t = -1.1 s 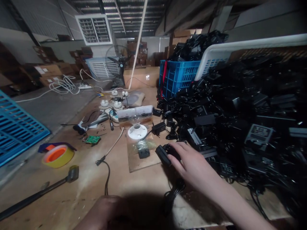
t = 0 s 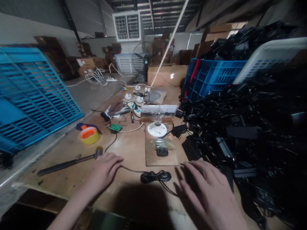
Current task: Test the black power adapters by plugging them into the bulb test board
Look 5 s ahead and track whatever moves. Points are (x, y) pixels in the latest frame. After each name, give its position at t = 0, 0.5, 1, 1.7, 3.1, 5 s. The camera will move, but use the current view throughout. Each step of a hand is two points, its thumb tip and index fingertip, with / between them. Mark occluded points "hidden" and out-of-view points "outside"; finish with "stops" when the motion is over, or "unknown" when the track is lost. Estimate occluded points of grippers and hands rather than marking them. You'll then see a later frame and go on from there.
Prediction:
black power adapter with bundled cord: (198, 174) (197, 175) (192, 177) (179, 155) (165, 156) hidden
black test lead cable: (113, 142) (104, 157) (110, 148) (126, 153) hidden (130, 155)
left hand: (121, 164)/(124, 164) (147, 190)/(146, 188) (127, 185)/(131, 172) (145, 188)/(143, 194) unknown
right hand: (182, 181)/(181, 164) (165, 193)/(163, 188) (178, 185)/(188, 163) (172, 156)/(178, 146) (164, 155)/(170, 144) (207, 140)/(210, 130)

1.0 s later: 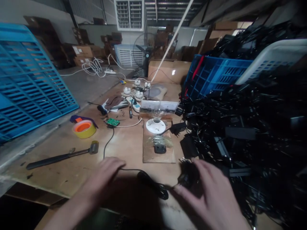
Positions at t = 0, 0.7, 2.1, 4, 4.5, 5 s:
black power adapter with bundled cord: (189, 174) (178, 151) (164, 152) hidden hidden hidden
black power adapter with label: hidden hidden hidden (211, 137) (185, 151) (186, 151)
black test lead cable: (107, 142) (124, 148) hidden (127, 149) (127, 149) (129, 151)
left hand: (124, 179)/(128, 166) (142, 183)/(139, 188) unknown
right hand: (175, 181)/(186, 160) (171, 153)/(177, 143) (163, 151)/(169, 140) (208, 139)/(211, 129) (187, 201)/(174, 189) unknown

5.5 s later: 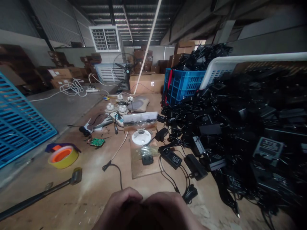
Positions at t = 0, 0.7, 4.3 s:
black test lead cable: (120, 174) (109, 171) (120, 162)
left hand: (135, 204)/(140, 207) (120, 194)/(120, 204) unknown
right hand: (154, 213)/(150, 199) (167, 165)/(170, 144) unknown

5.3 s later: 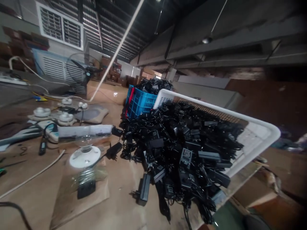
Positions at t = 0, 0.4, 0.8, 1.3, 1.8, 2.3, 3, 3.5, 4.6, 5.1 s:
black power adapter with two-pin plug: (143, 189) (143, 189) (143, 189) (120, 186) (123, 184) (123, 183) (116, 192) (126, 208) (113, 193) (91, 194)
black test lead cable: (17, 210) (17, 210) (13, 220) (11, 228) (3, 228) (21, 226) outside outside (6, 218) (7, 221)

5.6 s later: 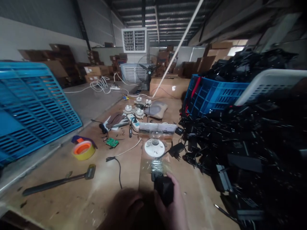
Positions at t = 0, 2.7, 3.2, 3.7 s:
black power adapter with coiled cord: hidden (177, 148) (177, 148) (200, 189)

